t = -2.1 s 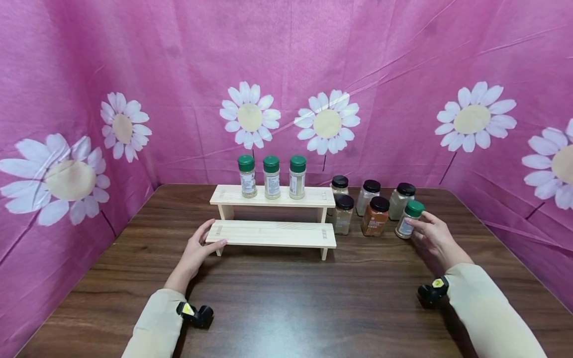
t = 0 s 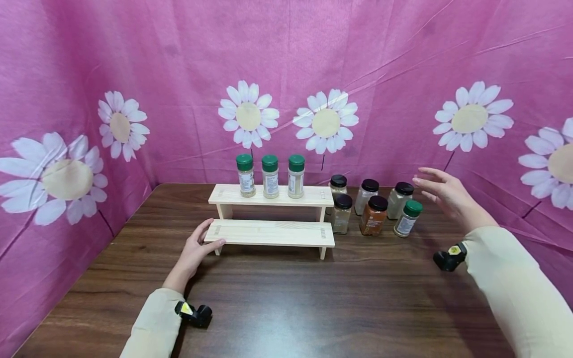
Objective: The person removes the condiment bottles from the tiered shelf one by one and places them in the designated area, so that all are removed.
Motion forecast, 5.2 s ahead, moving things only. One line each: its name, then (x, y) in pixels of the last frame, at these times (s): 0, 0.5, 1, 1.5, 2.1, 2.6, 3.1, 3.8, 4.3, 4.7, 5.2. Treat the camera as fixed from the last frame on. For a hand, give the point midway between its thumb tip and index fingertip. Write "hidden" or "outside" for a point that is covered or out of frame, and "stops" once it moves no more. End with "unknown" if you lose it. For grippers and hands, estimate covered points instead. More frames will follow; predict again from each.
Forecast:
green-capped spice bottle: (295, 176) (295, 176) (295, 176) (295, 176) (295, 176) (295, 176) (296, 177) (297, 177) (301, 181) (309, 186) (319, 199)
right hand: (426, 176) (405, 167) (373, 169) (351, 171) (324, 175) (312, 176) (301, 176) (300, 176) (306, 180) (313, 184) (324, 198)

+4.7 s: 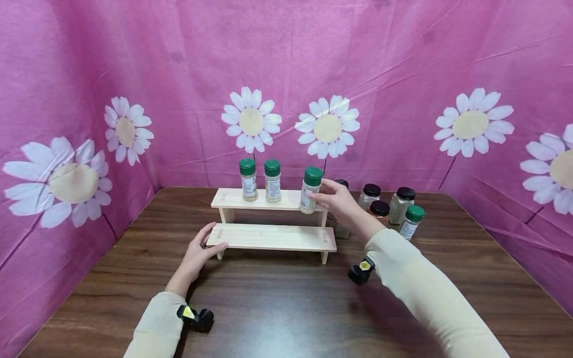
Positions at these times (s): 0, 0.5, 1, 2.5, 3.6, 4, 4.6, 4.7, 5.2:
green-capped spice bottle: (311, 190) (321, 203) (338, 212) (351, 236) (348, 240) stops
right hand: (315, 188) (326, 201) (342, 212) (356, 238) (353, 241) (355, 239) (362, 228) (362, 226) (359, 212)

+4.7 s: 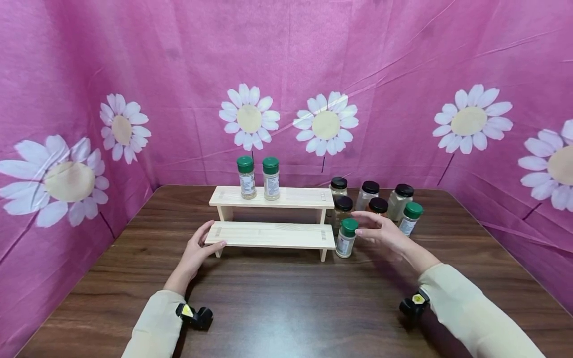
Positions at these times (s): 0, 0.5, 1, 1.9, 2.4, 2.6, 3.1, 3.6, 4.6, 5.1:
right hand: (361, 223) (358, 210) (352, 195) (328, 177) (312, 177) (306, 177) (291, 177) (277, 178) (274, 177) (279, 178)

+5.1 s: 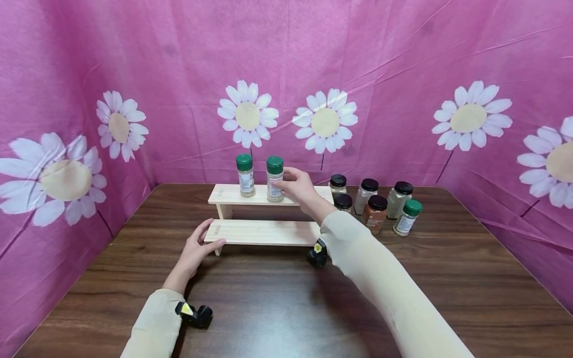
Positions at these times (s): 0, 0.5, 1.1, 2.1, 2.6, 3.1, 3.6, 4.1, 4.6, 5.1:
green-capped spice bottle: (275, 179) (291, 178) (314, 177) (357, 182) (377, 194) (386, 214) (388, 225) (386, 231) (383, 235) (383, 237)
right hand: (278, 176) (296, 176) (319, 174) (363, 178) (385, 193) (395, 213) (397, 226) (396, 233) (393, 236) (392, 237)

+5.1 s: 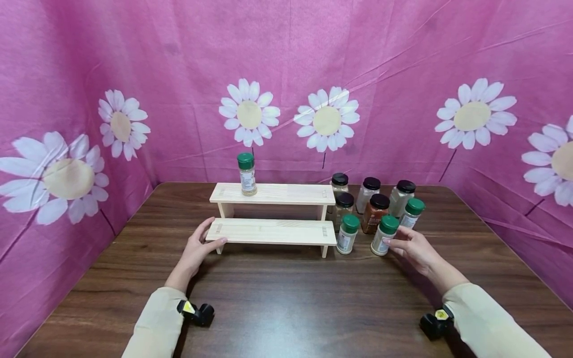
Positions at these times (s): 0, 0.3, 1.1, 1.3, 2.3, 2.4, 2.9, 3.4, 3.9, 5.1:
right hand: (394, 236) (394, 237) (397, 225) (398, 217) (375, 185) (371, 182) (355, 170) (335, 164) (313, 164) (268, 173)

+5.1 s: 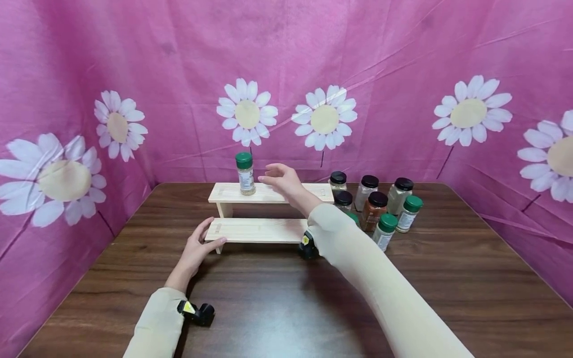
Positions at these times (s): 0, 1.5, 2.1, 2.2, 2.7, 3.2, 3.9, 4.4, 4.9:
green-capped spice bottle: (245, 174) (247, 175) (257, 174) (259, 174) (279, 173) (297, 172) (335, 172) (382, 175) (423, 190)
right hand: (266, 173) (247, 171) (258, 169) (260, 169) (281, 167) (300, 166) (341, 166) (389, 168) (432, 191)

